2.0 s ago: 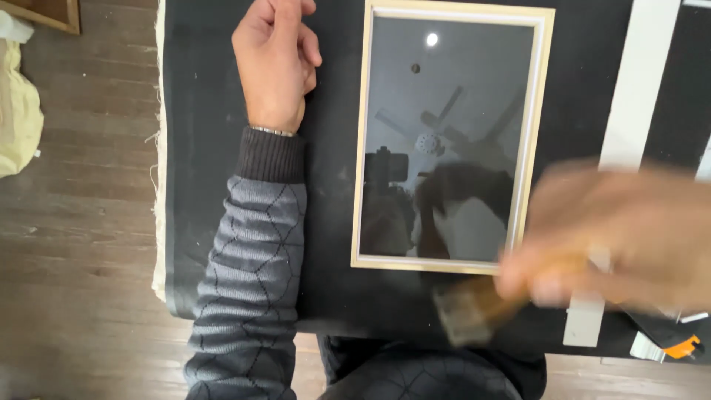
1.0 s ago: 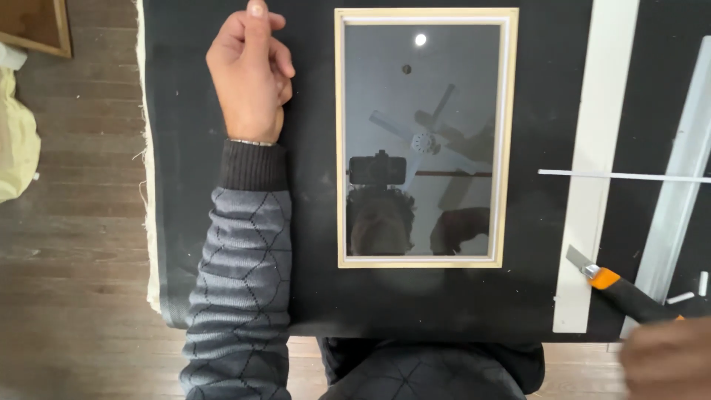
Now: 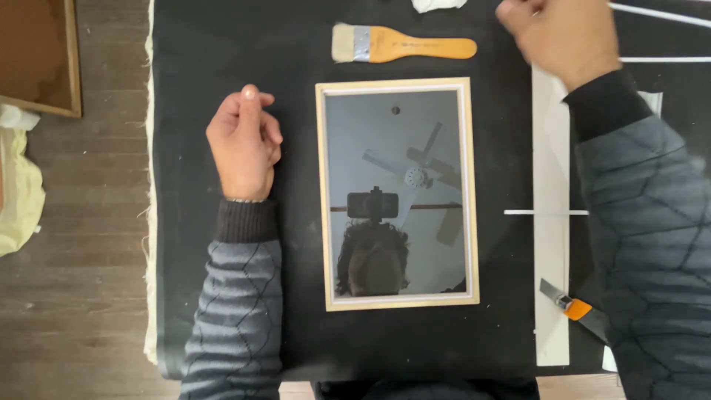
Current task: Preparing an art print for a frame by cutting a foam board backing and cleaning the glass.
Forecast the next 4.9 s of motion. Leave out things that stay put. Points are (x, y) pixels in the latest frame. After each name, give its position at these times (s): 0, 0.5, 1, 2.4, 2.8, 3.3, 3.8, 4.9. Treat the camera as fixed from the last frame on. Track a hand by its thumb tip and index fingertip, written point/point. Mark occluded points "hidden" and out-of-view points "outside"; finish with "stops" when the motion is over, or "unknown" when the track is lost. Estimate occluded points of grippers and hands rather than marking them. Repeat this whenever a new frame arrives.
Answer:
wooden picture frame with glass: (397, 194) (397, 194) (387, 195) (245, 222) stops
orange and black utility knife: (587, 317) (587, 317) (587, 317) (587, 317) (594, 324) outside outside outside
long thin white foam strip: (572, 212) (572, 212) (572, 212) (572, 212) (572, 212) (572, 212) outside (648, 24)
left hand: (248, 87)/(271, 102) (259, 88)/(278, 104) (299, 193)/(300, 179) (170, 322)/(160, 306) (350, 319)/(344, 300) (420, 310)/(416, 291) (405, 300)/(400, 283) (357, 313)/(344, 300)
right hand: (518, 10)/(525, 21) (637, 38)/(653, 28) (464, 274)/(476, 233) (412, 353)/(412, 314) (599, 341)/(621, 314) outside outside outside

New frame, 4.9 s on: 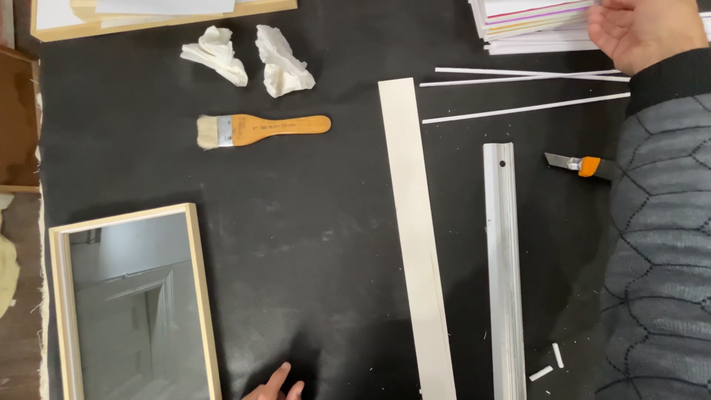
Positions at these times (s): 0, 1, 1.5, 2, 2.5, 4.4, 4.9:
orange and black utility knife: (600, 169) (600, 169) (600, 169) (600, 169) (600, 169) hidden outside
orange and pink art print with white backing: hidden (379, 353) (348, 383) (334, 386) outside (352, 345) (350, 339)
left hand: (294, 380)/(281, 366) outside/(257, 363) outside/(235, 390) outside/(227, 388) outside outside/(393, 299) (407, 346)/(397, 276)
right hand: outside/(612, 0) outside/(494, 387) outside outside outside/(417, 365) unknown

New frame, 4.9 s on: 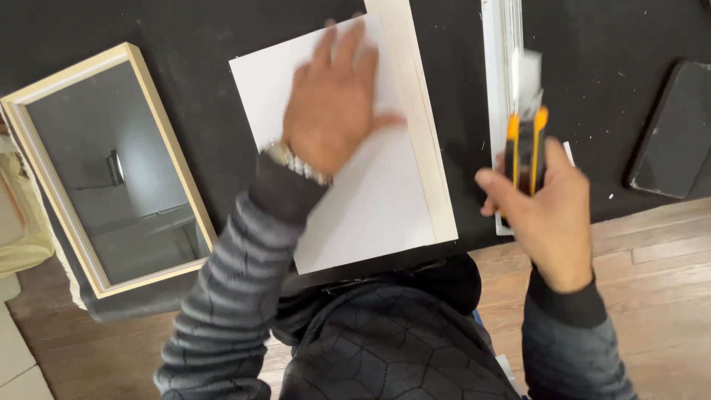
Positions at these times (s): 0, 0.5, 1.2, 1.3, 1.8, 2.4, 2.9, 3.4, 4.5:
orange and black utility knife: (526, 144) (488, 214) (481, 216) (484, 209) (460, 158) (437, 244) (453, 232) (414, 69) (373, 61)
right hand: (487, 170)/(505, 164) (455, 227)/(477, 220) (453, 231)/(477, 225) (458, 226)/(480, 217) (451, 185)/(468, 168) (425, 266)/(437, 228) (435, 245)/(444, 221) (419, 121)/(438, 64) (388, 103)/(388, 50)

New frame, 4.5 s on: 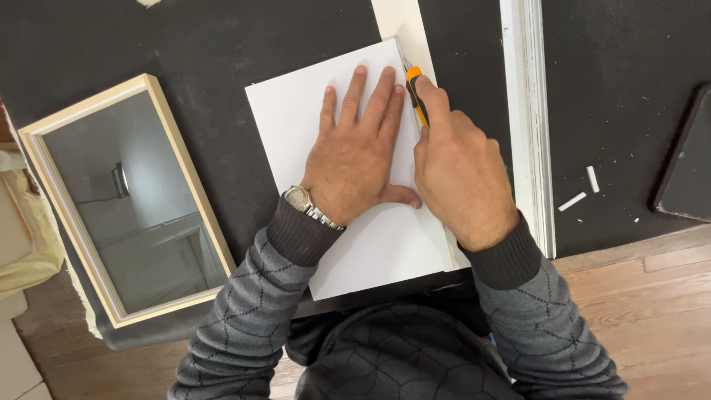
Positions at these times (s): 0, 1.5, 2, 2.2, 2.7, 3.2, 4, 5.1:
orange and black utility knife: (419, 98) (456, 223) (470, 281) (470, 291) (476, 314) (478, 321) (467, 153) (415, 93)
right hand: (425, 132)/(428, 80) (460, 257)/(462, 208) (472, 325)/(479, 274) (472, 336)/(478, 282) (480, 361)/(487, 311) (480, 369)/(488, 318) (468, 194)/(485, 143) (421, 130)/(428, 75)

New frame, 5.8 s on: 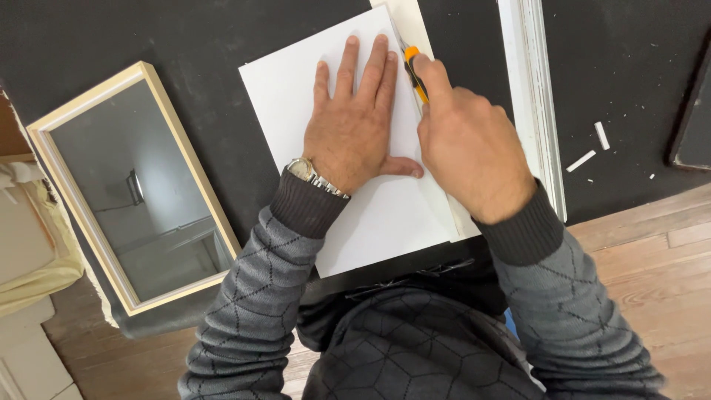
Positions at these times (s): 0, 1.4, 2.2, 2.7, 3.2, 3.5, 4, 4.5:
orange and black utility knife: (418, 76) (494, 284) (462, 258) (702, 37) outside (473, 110) (535, 173) (564, 281)
orange and pink art print with white backing: (352, 142) (352, 142) (338, 156) (453, 111) (359, 118) (349, 136) (354, 134) (355, 138)
thin white trimmed sliver: hidden hidden hidden hidden (457, 139) (510, 198) (526, 175) (521, 174)
left hand: (419, 186)/(386, 55) (420, 175)/(385, 53) (377, 99)/(326, 20) (304, 205)/(270, 149) (345, 309)/(298, 248) (318, 285)/(284, 256) (333, 273)/(293, 240) (334, 270)/(290, 238)
right hand: (426, 111)/(424, 61) (506, 327)/(508, 276) (434, 287)/(435, 256) (610, 64)/(664, 11) (312, 8)/outside (461, 151)/(499, 117) (509, 197)/(546, 187) (525, 292)/(535, 277)

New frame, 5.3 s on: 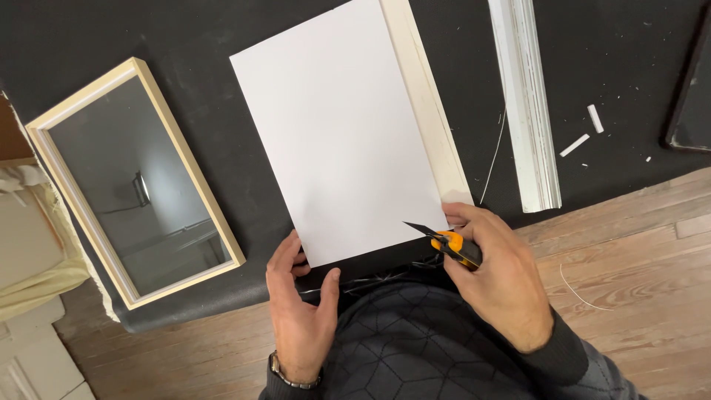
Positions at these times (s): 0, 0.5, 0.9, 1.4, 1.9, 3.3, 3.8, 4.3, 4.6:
orange and black utility knife: (453, 246) (460, 244) (506, 158) (421, 64) (392, 49) (433, 155) (459, 227) (474, 267) (474, 273)
left hand: (335, 273)/(293, 236) (335, 272)/(295, 236) (380, 208)/(329, 119) (397, 187)/(364, 57) (399, 188)/(367, 54) stops
right hand: (448, 255)/(454, 232) (452, 256)/(458, 234) (487, 202)/(524, 170) (426, 115)/(438, 55) (402, 95)/(406, 37) (443, 202)/(441, 154) (469, 279)/(468, 233) (484, 321)/(485, 274) (484, 327)/(484, 281)

